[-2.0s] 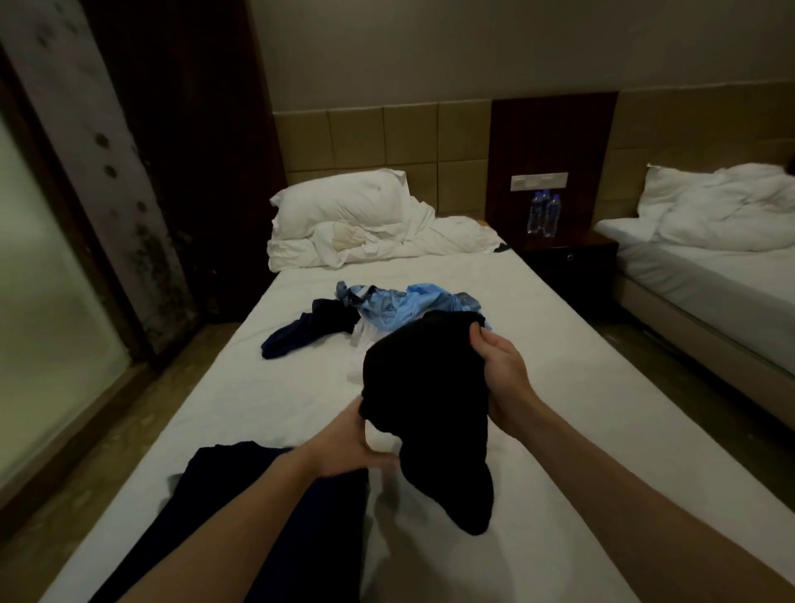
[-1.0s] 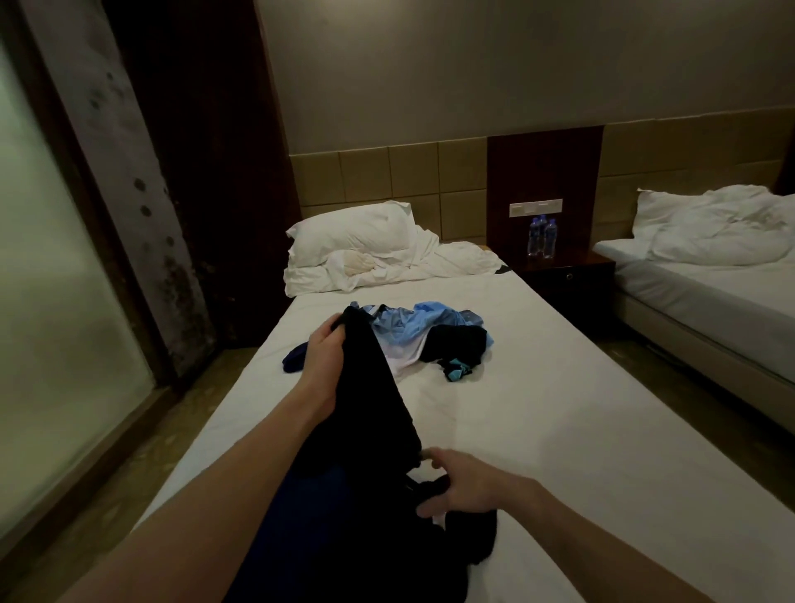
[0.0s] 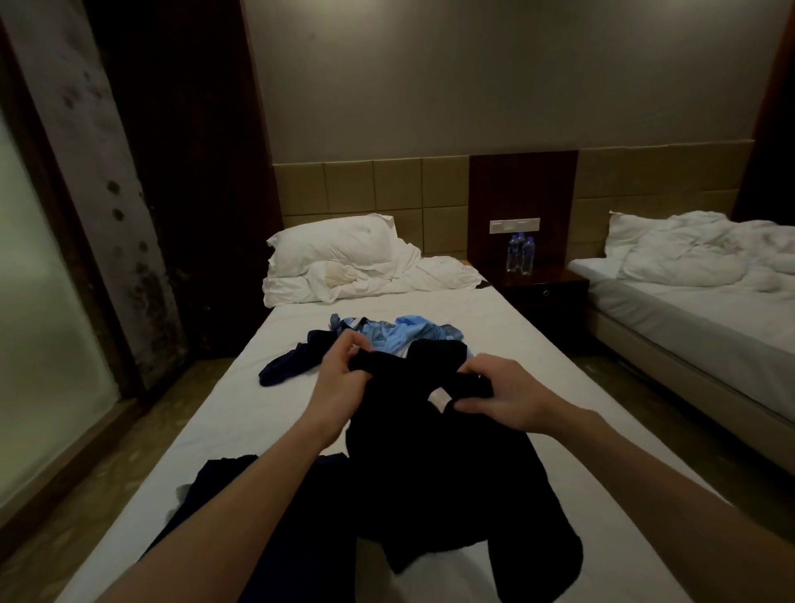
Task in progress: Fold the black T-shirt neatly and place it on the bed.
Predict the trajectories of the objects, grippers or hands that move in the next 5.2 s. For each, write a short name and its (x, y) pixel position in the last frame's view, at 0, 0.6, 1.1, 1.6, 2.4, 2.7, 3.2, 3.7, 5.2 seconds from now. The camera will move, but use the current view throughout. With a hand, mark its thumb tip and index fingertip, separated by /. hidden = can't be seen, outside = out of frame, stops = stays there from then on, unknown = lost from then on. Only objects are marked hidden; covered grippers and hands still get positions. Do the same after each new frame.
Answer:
black T-shirt with WEST CPAST print: (441, 460) (418, 452) (402, 432) (426, 437) (392, 418) (423, 385) (471, 433) (511, 485) (439, 482)
left hand: (369, 379)/(375, 357) (339, 343)/(334, 338) (303, 339)/(311, 330) (346, 346)/(361, 366) (371, 289)/(358, 318) (346, 291)/(358, 310) (344, 343)/(369, 315) (315, 237)/(334, 186) (358, 411)/(346, 415)
right hand: (455, 403)/(456, 386) (469, 410)/(468, 395) (499, 318)/(481, 320) (522, 277)/(503, 275) (440, 404)/(446, 407) (506, 291)/(510, 274) (625, 156)/(623, 141) (762, 133)/(773, 115) (483, 404)/(500, 405)

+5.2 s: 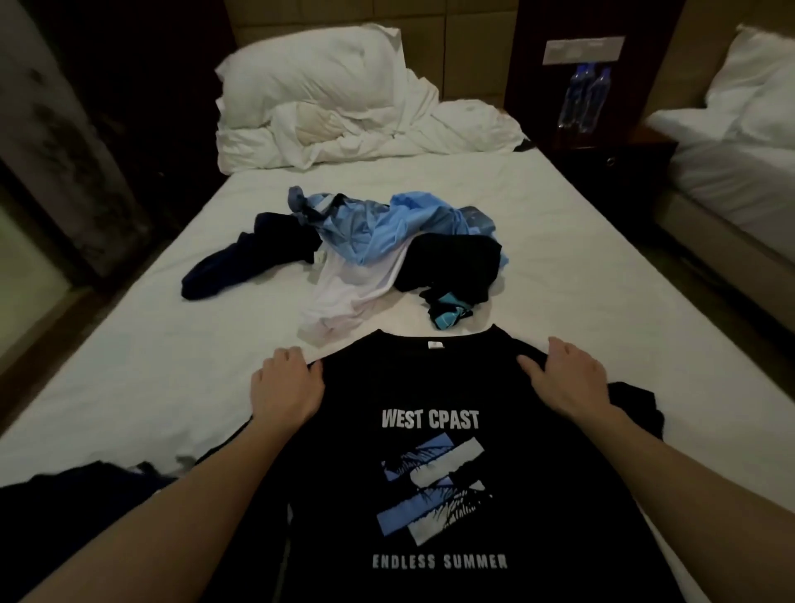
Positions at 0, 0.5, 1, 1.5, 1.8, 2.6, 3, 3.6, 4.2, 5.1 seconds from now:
black T-shirt with WEST CPAST print: (441, 479) (454, 508) (488, 518) (453, 577) outside outside outside outside (461, 527) (454, 473)
left hand: (316, 360)/(299, 361) (265, 382)/(249, 387) (379, 411)/(378, 401) (392, 539)/(372, 476) outside outside outside outside (336, 372)/(341, 404) (329, 347)/(350, 342)
right hand: (525, 354)/(550, 351) (618, 417)/(623, 419) (561, 343)/(552, 367) (448, 494)/(455, 430) outside/(644, 595) outside outside outside (527, 359)/(532, 356) (522, 334)/(514, 334)

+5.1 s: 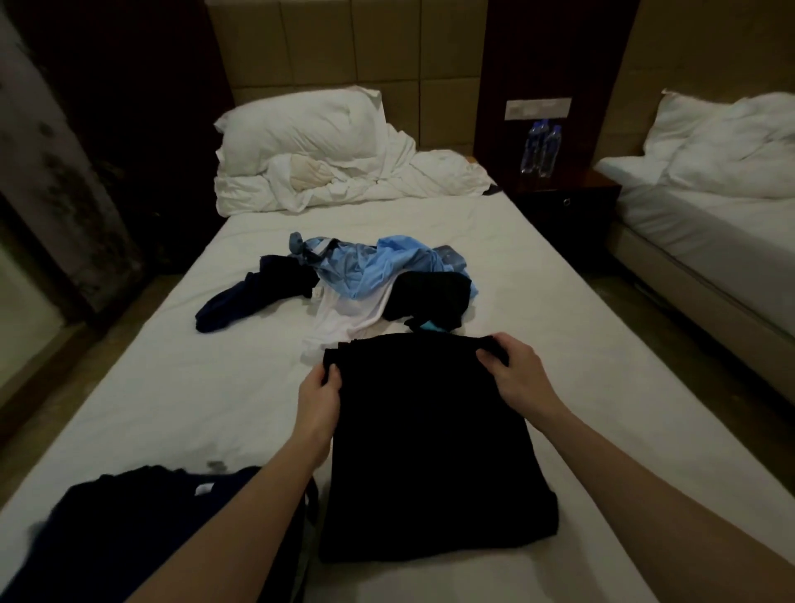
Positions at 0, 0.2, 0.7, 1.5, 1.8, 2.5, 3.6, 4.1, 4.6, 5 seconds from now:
black T-shirt with WEST CPAST print: (432, 448) (429, 436) (413, 496) (126, 577) (206, 546) (148, 505) stops
black T-shirt with teal graphic: (429, 298) (429, 298) (429, 298) (429, 298) (429, 298) (429, 298) (429, 298) (429, 298) (425, 342) (439, 500)
left hand: (337, 366)/(353, 362) (306, 400)/(326, 408) outside outside outside (68, 552)/(77, 491) (347, 431)/(332, 392) (394, 352)/(382, 328) (417, 373)/(403, 335) (391, 426)/(393, 432)
right hand: (481, 351)/(476, 352) (518, 371)/(508, 371) (627, 564)/(592, 539) outside (118, 461)/(113, 477) (176, 555)/(214, 484) (423, 411)/(436, 370) (450, 341)/(442, 303) (428, 326)/(432, 342) (428, 439)/(463, 408)

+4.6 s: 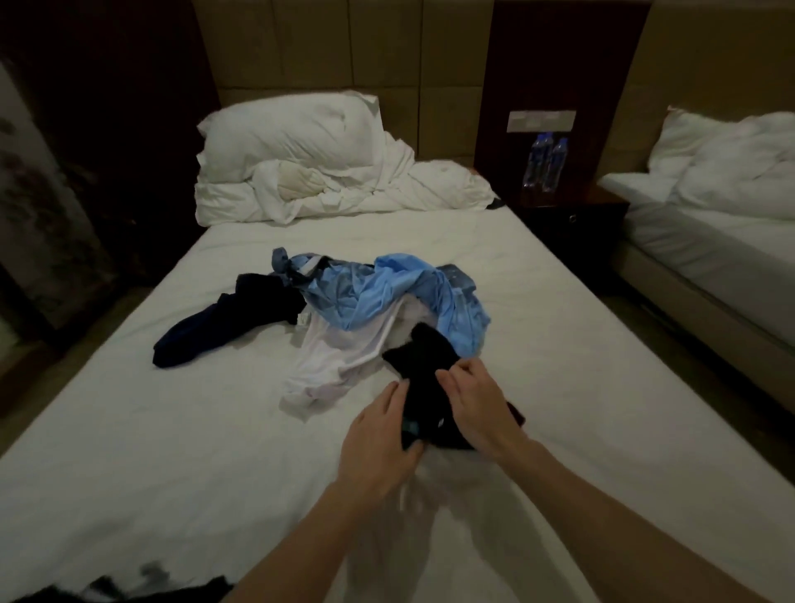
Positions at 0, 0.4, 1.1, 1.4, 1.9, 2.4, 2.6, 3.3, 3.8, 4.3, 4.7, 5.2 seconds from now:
black T-shirt with teal graphic: (435, 388) outside outside outside outside outside outside outside outside hidden hidden hidden
left hand: (427, 434)/(409, 382) (408, 574)/(413, 592) outside unknown
right hand: (441, 372)/(446, 393) outside/(530, 557) outside outside outside outside unknown

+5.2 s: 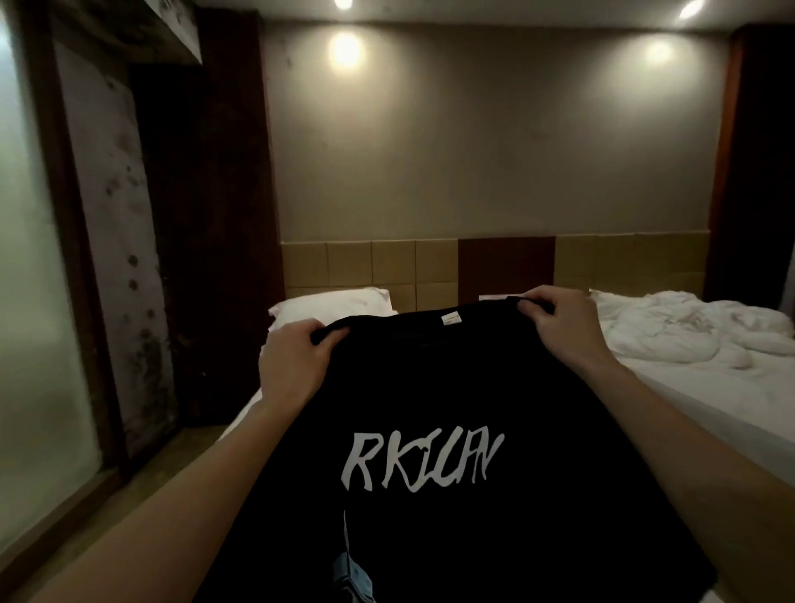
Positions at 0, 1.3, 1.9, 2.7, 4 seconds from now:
black T-shirt with teal graphic: (429, 466) (428, 564) (450, 558) (434, 584) outside
left hand: (344, 323)/(336, 338) (369, 499)/(343, 495) (386, 480)/(374, 476) (409, 586)/(393, 545) outside
right hand: (519, 301)/(511, 301) (465, 499)/(480, 478) (508, 500)/(515, 510) (424, 548)/(434, 532) outside

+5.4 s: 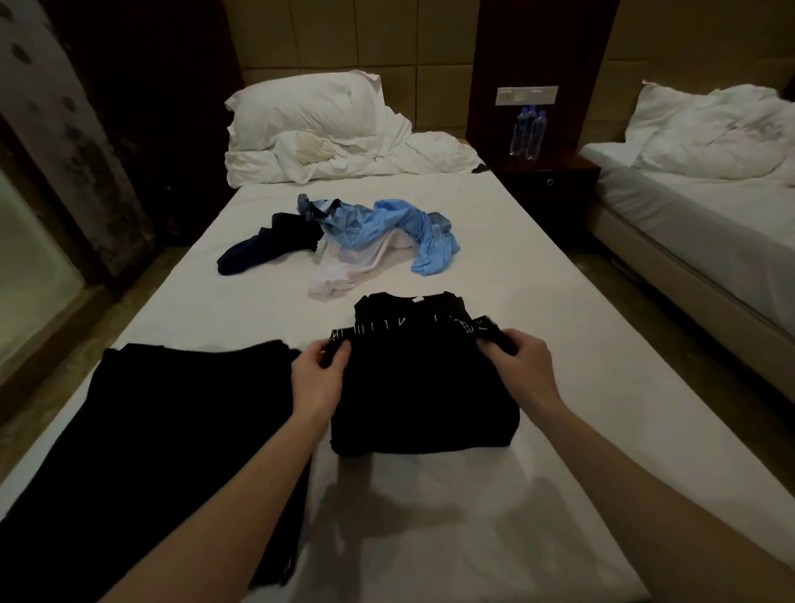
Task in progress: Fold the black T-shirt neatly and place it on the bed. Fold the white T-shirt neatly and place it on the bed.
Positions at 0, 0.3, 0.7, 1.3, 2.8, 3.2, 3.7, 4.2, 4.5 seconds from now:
black T-shirt with teal graphic: (422, 379) (418, 363) (421, 387) (415, 343) (123, 462) (210, 456) stops
left hand: (346, 345)/(346, 345) (353, 289)/(359, 298) (360, 306)/(359, 302) (344, 268)/(350, 273) outside (189, 401)/(190, 365) (243, 354)/(238, 321) (317, 295)/(307, 276) (317, 299)/(304, 283)
right hand: (481, 340)/(487, 356) (464, 280)/(464, 300) (445, 302)/(450, 309) (462, 265)/(459, 267) (174, 311)/(186, 305) (182, 401)/(216, 351) (309, 336)/(326, 310) (352, 292)/(350, 269) (336, 291)/(335, 289)

